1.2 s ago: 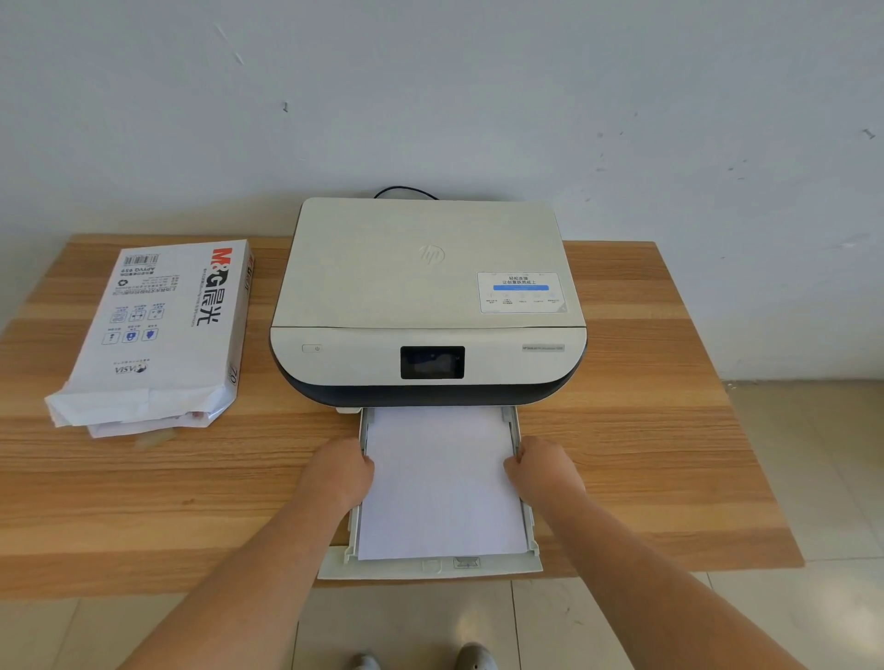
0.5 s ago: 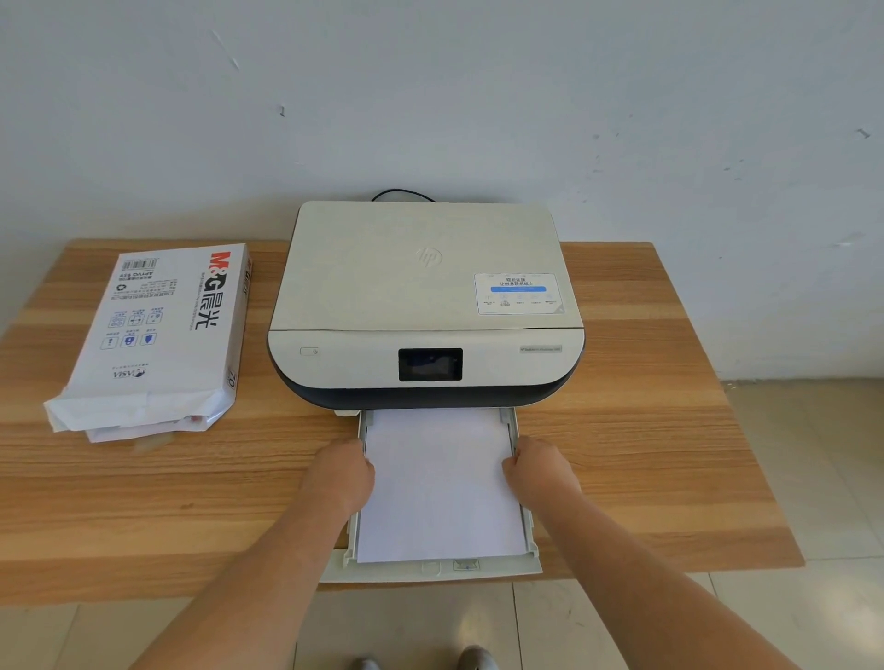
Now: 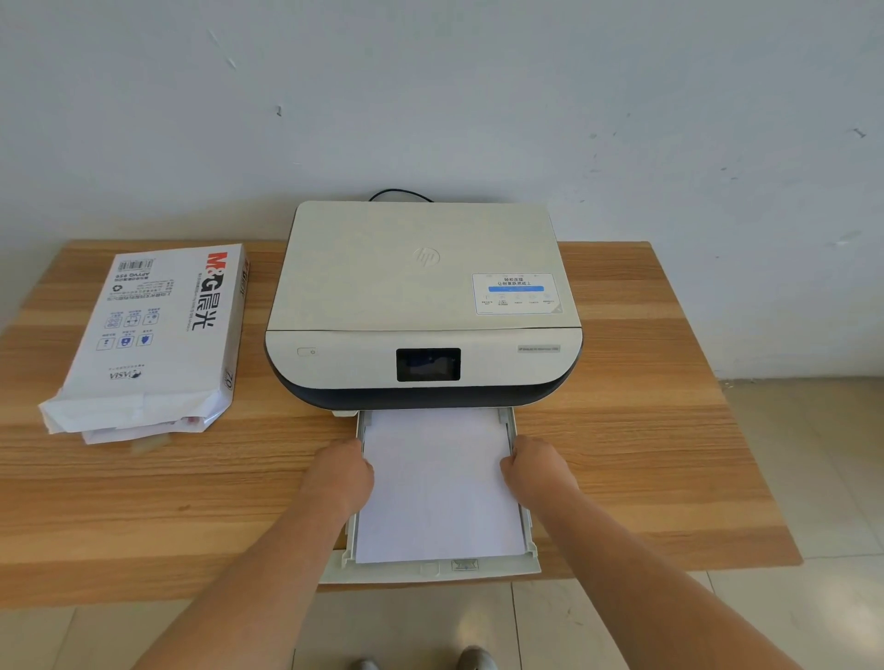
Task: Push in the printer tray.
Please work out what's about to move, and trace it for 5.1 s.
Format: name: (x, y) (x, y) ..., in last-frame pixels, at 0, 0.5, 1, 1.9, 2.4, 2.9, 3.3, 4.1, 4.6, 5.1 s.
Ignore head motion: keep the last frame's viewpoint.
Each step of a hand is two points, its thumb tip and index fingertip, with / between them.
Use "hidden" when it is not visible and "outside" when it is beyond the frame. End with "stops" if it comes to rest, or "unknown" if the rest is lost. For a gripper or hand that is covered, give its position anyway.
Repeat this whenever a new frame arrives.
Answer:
printer paper tray with white paper: (438, 490) (439, 491) (438, 491) (436, 492) (437, 493) (438, 491) (438, 484) (438, 466) (438, 455) (440, 442)
left hand: (359, 455)/(359, 461) (359, 454)/(360, 461) (367, 451)/(359, 456) (404, 623)/(376, 543) (400, 599)/(382, 515) (396, 591)/(374, 504) (398, 573)/(373, 491) (401, 541)/(376, 450) (403, 516)/(379, 429) (404, 487)/(385, 405)
right hand: (518, 459)/(514, 460) (521, 460)/(514, 463) (519, 458)/(517, 461) (476, 614)/(492, 515) (476, 587)/(496, 500) (479, 577)/(498, 491) (482, 564)/(498, 478) (478, 527)/(497, 438) (478, 504)/(495, 419) (478, 482)/(491, 400)

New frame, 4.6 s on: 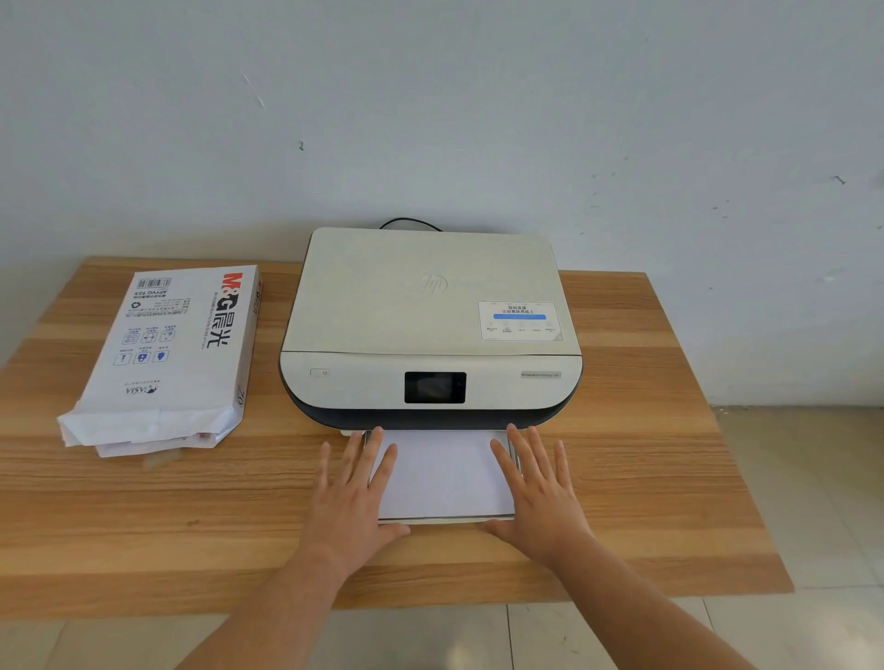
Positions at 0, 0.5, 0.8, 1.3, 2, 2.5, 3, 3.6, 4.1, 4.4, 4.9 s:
printer paper tray with white paper: (442, 477) (444, 464) (444, 456) (443, 448) (443, 443) (442, 441) (443, 436) stops
left hand: (407, 536)/(386, 450) (409, 507)/(392, 427) (409, 493)/(393, 411) (410, 470)/(391, 388) (409, 456)/(389, 377) (408, 452)/(389, 380) (404, 448)/(389, 382) (402, 447)/(390, 381) stops
right hand: (480, 526)/(497, 442) (480, 504)/(494, 424) (482, 490)/(494, 411) (482, 472)/(492, 391) (481, 462)/(494, 384) (482, 455)/(493, 385) (482, 446)/(494, 385) (483, 441)/(493, 383) (481, 436)/(494, 382) stops

